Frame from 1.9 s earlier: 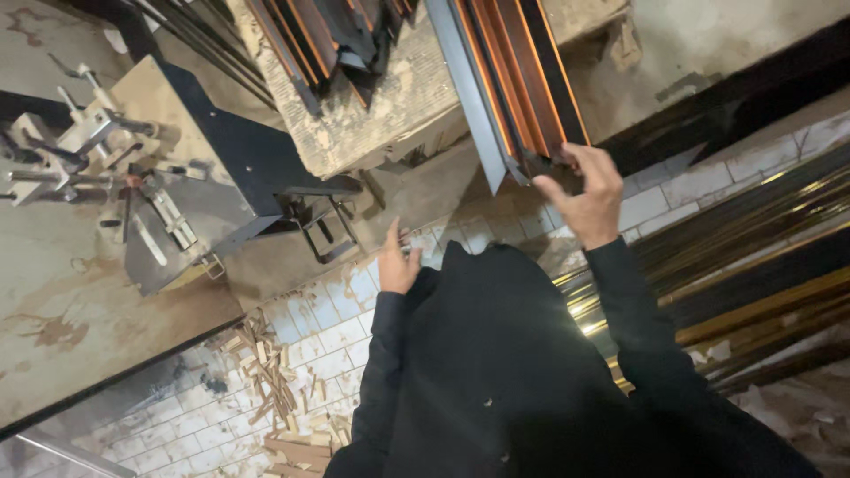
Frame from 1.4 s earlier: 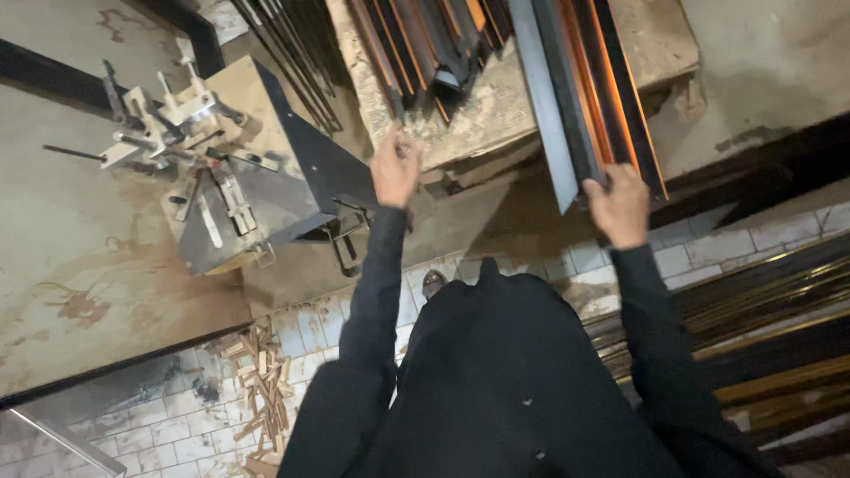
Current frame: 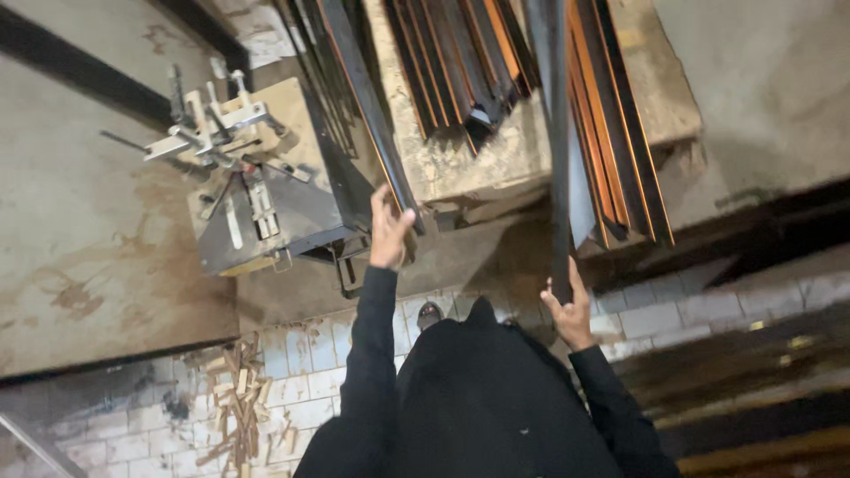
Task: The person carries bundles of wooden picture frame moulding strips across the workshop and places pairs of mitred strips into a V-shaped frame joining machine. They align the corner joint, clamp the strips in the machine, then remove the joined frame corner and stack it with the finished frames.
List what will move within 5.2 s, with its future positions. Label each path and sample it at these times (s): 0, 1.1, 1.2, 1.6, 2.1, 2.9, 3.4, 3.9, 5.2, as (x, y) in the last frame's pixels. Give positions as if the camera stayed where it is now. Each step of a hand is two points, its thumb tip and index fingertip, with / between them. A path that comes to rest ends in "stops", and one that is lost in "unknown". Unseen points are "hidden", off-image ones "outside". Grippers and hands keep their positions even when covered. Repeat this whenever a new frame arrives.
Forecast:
short brown and orange moulding strip: (369, 113) (224, 260) (249, 272) (228, 270) (223, 254) (218, 262) (220, 269) (228, 278) (232, 278)
long brown and orange moulding strip: (558, 139) (454, 117) (399, 182) (433, 274) (410, 247) (359, 236) hidden hidden (371, 253)
left hand: (418, 208)/(390, 172) (275, 352)/(224, 341) (254, 361)/(207, 341) (210, 328)/(174, 305) (206, 284)/(177, 263) (245, 206)/(214, 179) (250, 204)/(225, 186) (254, 221)/(228, 202) (261, 225)/(234, 204)
right hand: (542, 291)/(567, 254) (432, 209)/(444, 186) (414, 246)/(415, 211) (385, 263)/(376, 228) (351, 226)/(344, 196) (272, 198)/(264, 174) unknown

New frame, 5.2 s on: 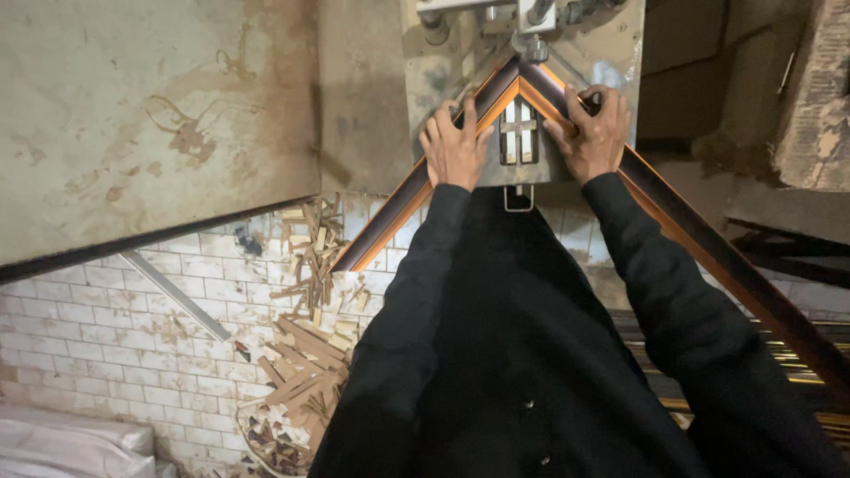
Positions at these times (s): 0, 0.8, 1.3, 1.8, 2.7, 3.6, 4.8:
short brown and orange moulding strip: (424, 177) (424, 176) (424, 170) (423, 153) (429, 147) (432, 146) (445, 190)
long brown and orange moulding strip: (695, 232) (696, 236) (702, 230) (708, 212) (706, 213) (714, 216) (713, 269)
left hand: (494, 119)/(471, 77) (494, 121)/(473, 81) (499, 110)/(473, 67) (503, 88)/(475, 40) (439, 149)/(405, 134) (439, 146)/(406, 134) (400, 274)/(371, 225)
right hand: (542, 115)/(562, 73) (542, 117)/(563, 76) (541, 110)/(562, 59) (540, 82)/(561, 32) (542, 85)/(568, 40) (539, 88)/(567, 45) (721, 291)/(747, 275)

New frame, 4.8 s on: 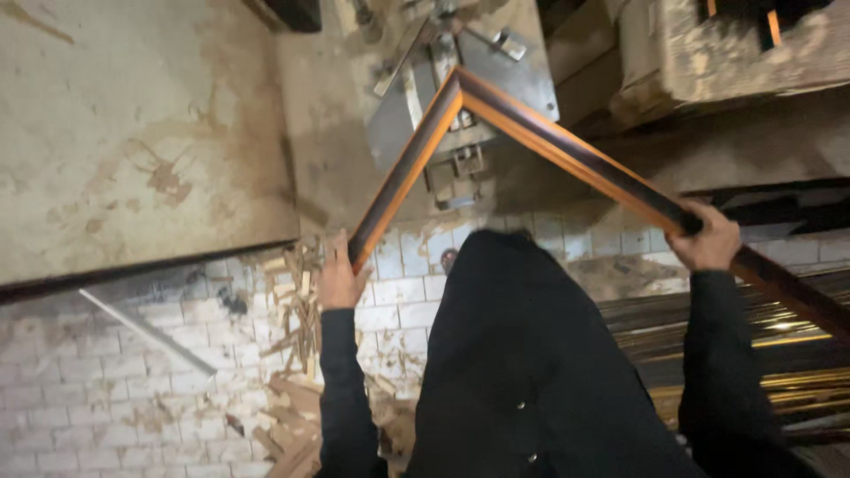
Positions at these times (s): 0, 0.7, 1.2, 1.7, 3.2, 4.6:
short brown and orange moulding strip: (402, 178) (575, 241) (682, 243) (846, 269) outside hidden
long brown and orange moulding strip: (651, 202) outside outside outside outside hidden
left hand: (375, 265)/(340, 219) (646, 259)/(684, 245) (717, 261)/(767, 234) (639, 215)/(657, 170) (670, 224)/(659, 179) (697, 76)/(686, 35)
right hand: (662, 219)/(678, 199) (790, 277)/(847, 279) outside outside outside outside

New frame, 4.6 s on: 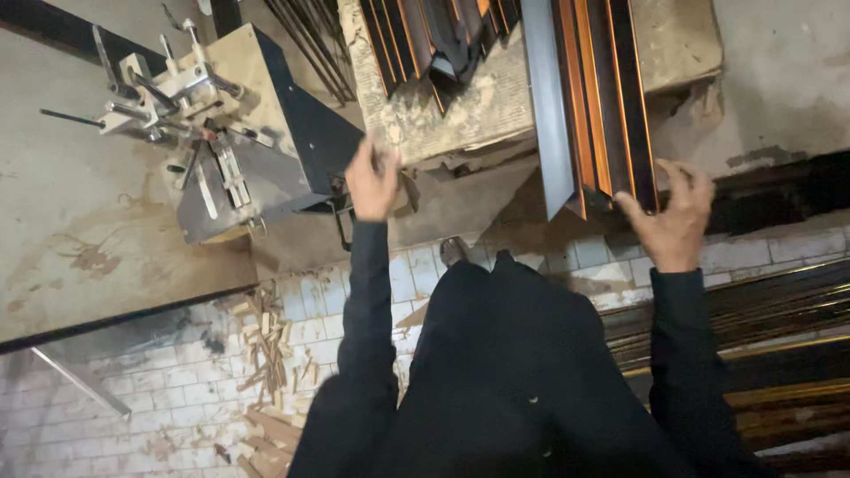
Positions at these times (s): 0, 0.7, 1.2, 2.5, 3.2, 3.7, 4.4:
short brown and orange moulding strip: (414, 29) outside (398, 31) (376, 83) (282, 144) (259, 283) (209, 252)
long brown and orange moulding strip: (608, 93) (607, 71) (601, 71) (606, 108) (514, 88) (387, 225) (405, 257)
left hand: (402, 149)/(377, 120) (440, 49)/outside (422, 127)/(378, 81) (438, 155)/(419, 139) (410, 264)/(373, 232) (302, 315)/(278, 307) (226, 267)/(192, 232)
right hand: (627, 199)/(664, 170) (609, 204)/(636, 146) (605, 157)/(648, 125) (615, 262)/(641, 237) (547, 222)/(569, 198) (439, 243)/(415, 199) (434, 266)/(425, 225)

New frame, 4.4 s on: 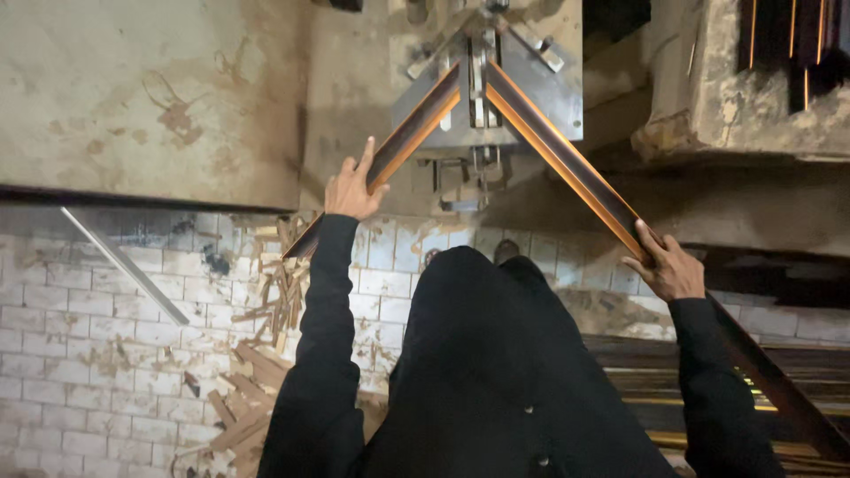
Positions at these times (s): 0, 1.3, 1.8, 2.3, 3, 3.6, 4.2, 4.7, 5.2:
short brown and orange moulding strip: (380, 161) (395, 117) (396, 124) (397, 149) stops
long brown and orange moulding strip: (651, 246) (652, 171) (639, 163) (636, 173) (631, 185) stops
left hand: (388, 185)/(375, 129) (445, 101)/(440, 37) (470, 70)/(449, 23) (469, 93)/(447, 49) (465, 102)/(447, 61) (465, 104)/(446, 67) stops
right hand: (623, 259)/(637, 214) (508, 74)/(514, 40) (498, 64)/(518, 19) unknown

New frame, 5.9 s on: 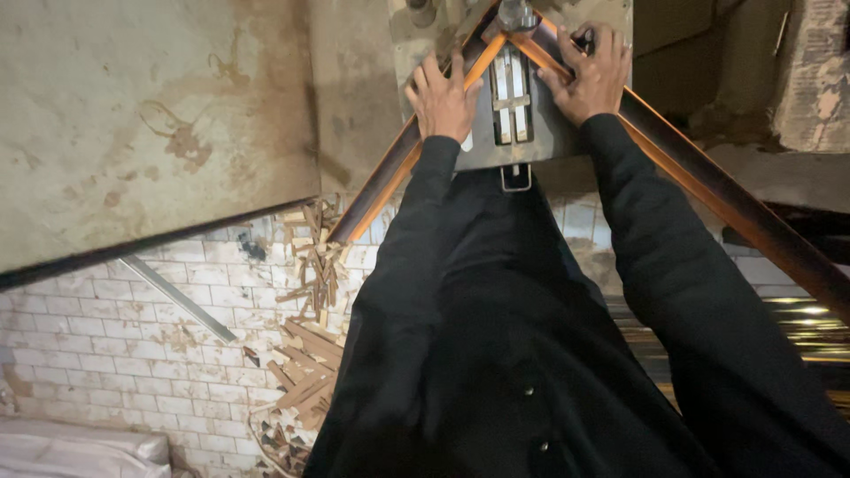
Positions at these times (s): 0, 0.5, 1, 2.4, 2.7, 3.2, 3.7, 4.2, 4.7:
short brown and orange moulding strip: (414, 137) (417, 134) (415, 133) (419, 128) (419, 130) (446, 180) (545, 306) (646, 312) (810, 370)
long brown and orange moulding strip: (691, 166) (691, 165) (689, 165) (701, 178) (693, 154) (693, 210) outside outside outside
left hand: (489, 66)/(460, 18) (416, 138)/(384, 120) (423, 140)/(390, 124) (426, 148)/(381, 120) (394, 202)/(359, 160) (433, 264)/(379, 227) (644, 334)/(682, 322) (669, 316)/(714, 310) (662, 268)/(704, 227)
right hand: (524, 59)/(545, 5) (530, 58)/(549, 7) (532, 68)/(553, 20) (564, 105)/(588, 50) (712, 208)/(748, 155) (777, 274)/(787, 264) (810, 378)/(838, 386) outside outside

